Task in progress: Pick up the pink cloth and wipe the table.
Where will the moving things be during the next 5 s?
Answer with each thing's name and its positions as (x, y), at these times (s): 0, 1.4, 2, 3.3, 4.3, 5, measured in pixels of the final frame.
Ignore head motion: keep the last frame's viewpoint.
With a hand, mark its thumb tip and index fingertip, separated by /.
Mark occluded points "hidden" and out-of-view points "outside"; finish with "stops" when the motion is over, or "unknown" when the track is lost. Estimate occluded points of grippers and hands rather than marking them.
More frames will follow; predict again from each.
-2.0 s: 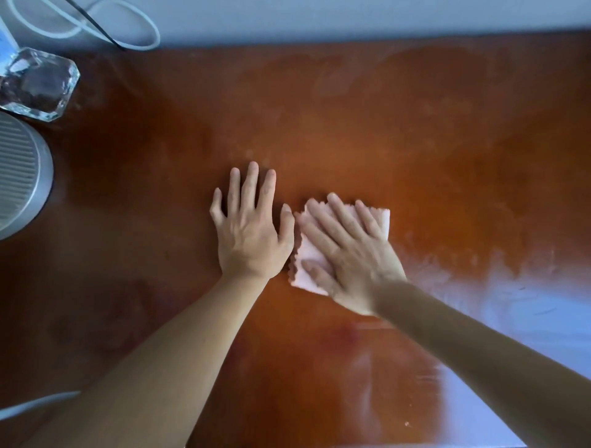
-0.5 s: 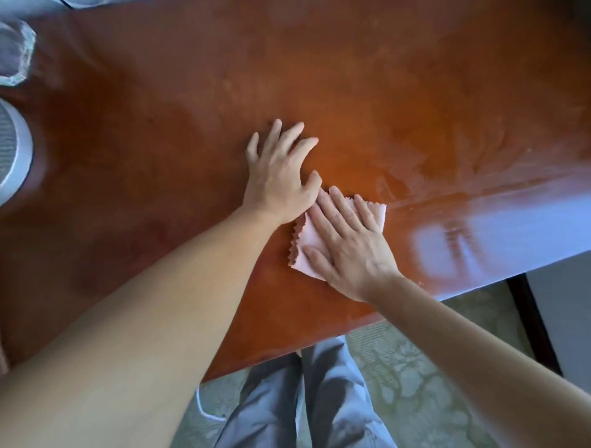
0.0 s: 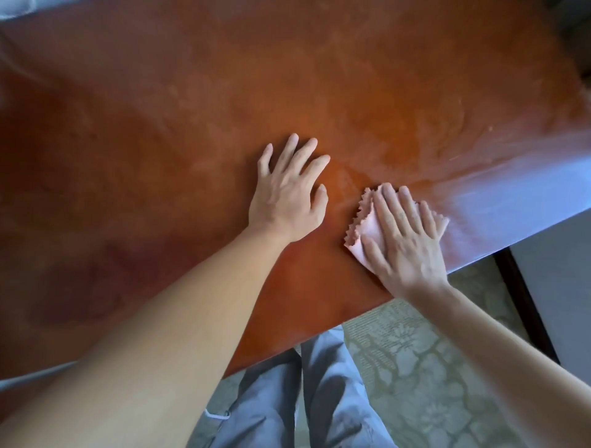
pink cloth: (395, 229) (348, 123) (333, 109) (310, 60) outside (322, 36)
left hand: (319, 185)/(322, 158) (308, 173)/(297, 137) (308, 175)/(292, 146) (285, 114)/(273, 92) stops
right hand: (366, 235)/(380, 195) (323, 138)/(319, 100) (308, 122)/(299, 88) (287, 69)/(275, 39) outside (299, 41)/(300, 9)

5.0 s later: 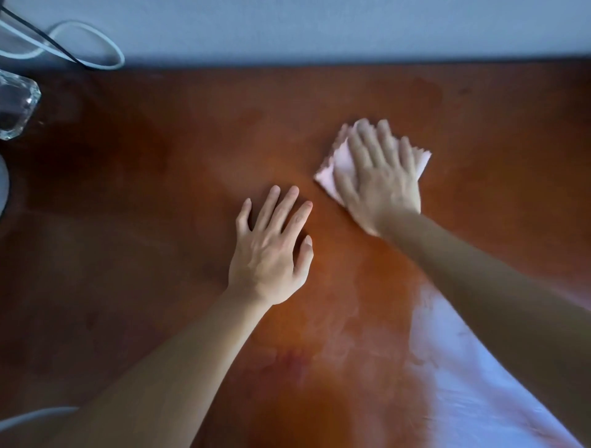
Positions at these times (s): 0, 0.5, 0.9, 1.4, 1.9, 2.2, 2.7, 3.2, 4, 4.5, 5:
pink cloth: (371, 164) (377, 141) (378, 217) (330, 340) (332, 316) (356, 353) (318, 423) (340, 429) (423, 394) (415, 372) (424, 312)
left hand: (304, 234)/(304, 202) (304, 233)/(302, 201) (304, 234)/(302, 201) (304, 234)/(302, 200) (307, 233)/(303, 200) (308, 239)/(304, 201) (315, 256)/(322, 221) (375, 313)/(384, 275) (372, 314)/(381, 277) (370, 309)/(380, 279) (369, 308)/(371, 271)
right hand: (344, 166)/(359, 129) (345, 142)/(363, 107) (346, 219)/(355, 177) (295, 351)/(301, 298) (299, 318)/(313, 270) (325, 359)/(333, 306) (284, 426)/(300, 371) (309, 419)/(340, 377) (390, 387)/(412, 340) (383, 378)/(385, 323) (393, 322)/(392, 269)

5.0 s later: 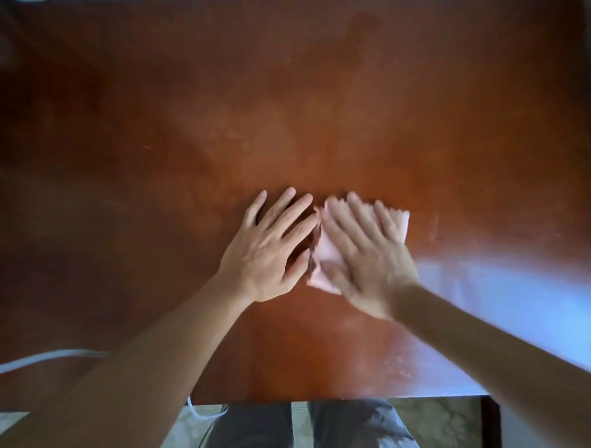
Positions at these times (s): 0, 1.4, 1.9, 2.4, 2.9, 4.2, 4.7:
pink cloth: (357, 248) (379, 171) (374, 138) (363, 98) (360, 35) (390, 162) (385, 191)
left hand: (306, 245)/(310, 211) (323, 142)/(315, 111) (326, 142)/(317, 110) (324, 143)/(315, 116) (324, 142)/(317, 111) (325, 143)/(323, 112) (327, 146)/(323, 112)
right hand: (327, 258)/(331, 209) (351, 183)/(347, 141) (345, 149)/(338, 112) (335, 105)/(330, 72) (331, 37)/outside (361, 169)/(363, 129) (358, 193)/(370, 153)

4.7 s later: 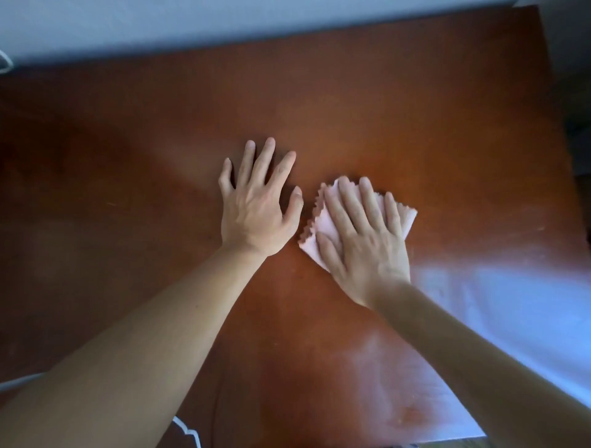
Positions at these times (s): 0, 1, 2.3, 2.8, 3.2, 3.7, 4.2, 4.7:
pink cloth: (356, 226) (380, 267) (357, 378) (460, 364) (480, 316) (410, 311) (408, 287) (413, 214)
left hand: (292, 186)/(286, 152) (325, 253)/(327, 212) (330, 264)/(340, 228) (371, 256)/(379, 218) (370, 256)/(377, 221) (372, 257)/(378, 220) (368, 252)/(368, 215) (360, 244)/(358, 205)
right hand: (327, 231)/(337, 188) (347, 268)/(364, 223) (327, 370)/(353, 329) (429, 347)/(465, 314) (447, 309)/(470, 270) (380, 308)/(395, 265) (376, 298)/(384, 248) (383, 230)/(379, 184)

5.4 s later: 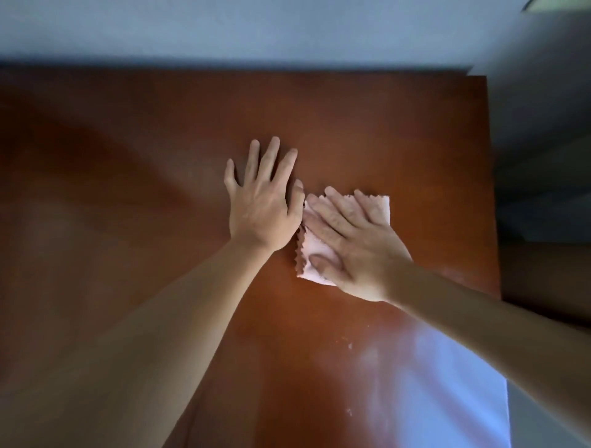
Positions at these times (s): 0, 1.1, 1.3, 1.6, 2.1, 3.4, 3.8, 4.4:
pink cloth: (344, 236) (368, 185) (372, 199) (407, 122) (448, 105) (373, 251) (439, 254) (449, 289)
left hand: (293, 182)/(289, 152) (298, 186)/(288, 154) (305, 187)/(301, 160) (353, 187)/(341, 156) (354, 189)/(339, 159) (330, 230)/(325, 204) (343, 246)/(329, 208) (345, 248)/(327, 206)
right hand: (315, 256)/(310, 213) (338, 197)/(339, 155) (343, 211)/(338, 168) (376, 127)/(377, 90) (420, 112)/(416, 77) (337, 258)/(344, 211) (406, 256)/(425, 214) (418, 289)/(432, 245)

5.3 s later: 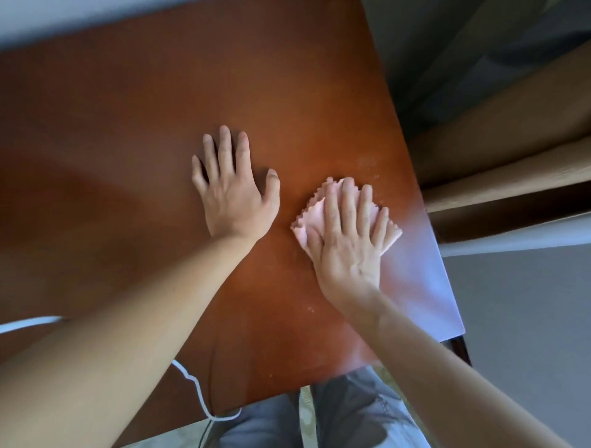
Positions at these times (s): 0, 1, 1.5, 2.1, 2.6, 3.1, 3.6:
pink cloth: (344, 224) (367, 189) (342, 220) (393, 260) (308, 335) (299, 334) (364, 299)
left hand: (265, 170)/(236, 135) (268, 174)/(240, 135) (248, 269)/(246, 228) (250, 275)/(245, 232) (249, 278)/(244, 234) (250, 274)/(245, 237) (251, 291)/(248, 256)
right hand: (316, 224)/(335, 187) (340, 184)/(362, 149) (314, 218)/(332, 182) (360, 254)/(386, 218) (278, 333)/(301, 295) (271, 334)/(287, 294) (334, 298)/(347, 257)

